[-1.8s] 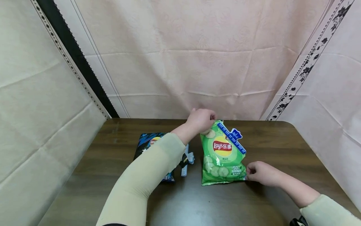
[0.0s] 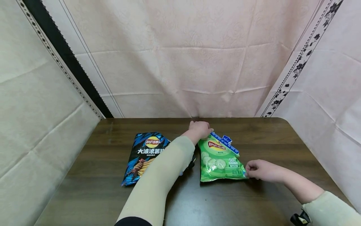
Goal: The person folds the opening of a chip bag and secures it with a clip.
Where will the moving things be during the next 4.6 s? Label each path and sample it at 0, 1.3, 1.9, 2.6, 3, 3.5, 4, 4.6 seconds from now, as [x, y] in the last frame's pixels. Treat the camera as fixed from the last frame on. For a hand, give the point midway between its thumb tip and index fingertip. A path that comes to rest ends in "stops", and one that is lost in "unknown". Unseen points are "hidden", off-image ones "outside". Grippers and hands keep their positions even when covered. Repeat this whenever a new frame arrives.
left hand: [210, 131] [200, 149] [182, 152] [161, 148] [155, 142] [153, 136] [151, 131] [152, 130]
right hand: [245, 175] [240, 161] [233, 159] [216, 162] [209, 165] [200, 172] [182, 180] [172, 183]

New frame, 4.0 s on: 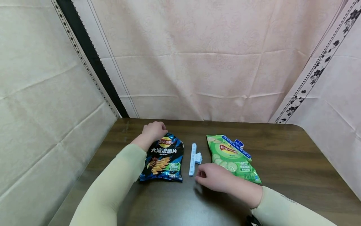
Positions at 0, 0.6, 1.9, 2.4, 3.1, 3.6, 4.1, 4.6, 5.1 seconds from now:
left hand: [165, 131] [165, 131] [163, 131] [161, 129] [159, 125] [158, 122] [157, 120] [158, 123] [156, 123]
right hand: [194, 179] [183, 182] [181, 182] [180, 181] [178, 180] [178, 179] [178, 172] [179, 169] [180, 165]

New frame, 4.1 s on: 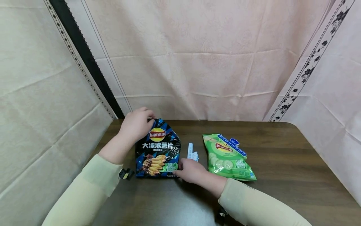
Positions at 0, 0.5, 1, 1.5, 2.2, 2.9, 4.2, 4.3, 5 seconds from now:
left hand: [153, 119] [154, 122] [153, 123] [152, 124] [152, 124] [151, 124] [152, 128] stops
right hand: [175, 171] [176, 168] [177, 165] [178, 148] stops

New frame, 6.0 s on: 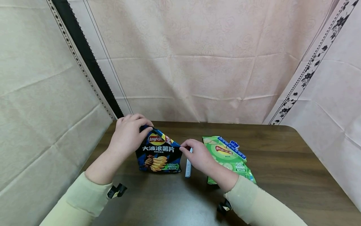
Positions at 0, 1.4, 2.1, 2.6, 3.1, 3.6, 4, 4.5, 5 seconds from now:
right hand: [179, 149] [190, 150] [193, 155] [193, 156] [191, 154] [190, 151] [188, 150] [187, 155] [187, 154]

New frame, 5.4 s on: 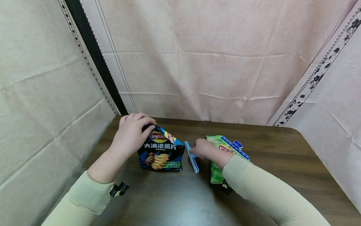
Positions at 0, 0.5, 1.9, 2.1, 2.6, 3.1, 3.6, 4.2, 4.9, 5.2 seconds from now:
light blue bag clip: [192, 156] [191, 148] [191, 147] [192, 147] [191, 151] [193, 153] [192, 154] [188, 149] [182, 142] [181, 143]
right hand: [191, 151] [191, 144] [195, 146] [195, 146] [195, 149] [195, 151] [194, 151] [189, 147] [183, 140] [182, 140]

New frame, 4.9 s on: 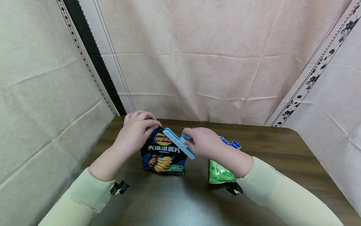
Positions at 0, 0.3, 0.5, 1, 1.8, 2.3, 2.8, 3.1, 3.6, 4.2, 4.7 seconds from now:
light blue bag clip: [180, 143] [179, 143] [179, 142] [177, 140] [178, 141] [177, 141] [176, 140] [176, 140] [176, 139] [176, 137] [175, 134]
right hand: [181, 141] [180, 140] [180, 139] [178, 137] [178, 138] [178, 138] [177, 137] [177, 136] [177, 135] [180, 135] [186, 151]

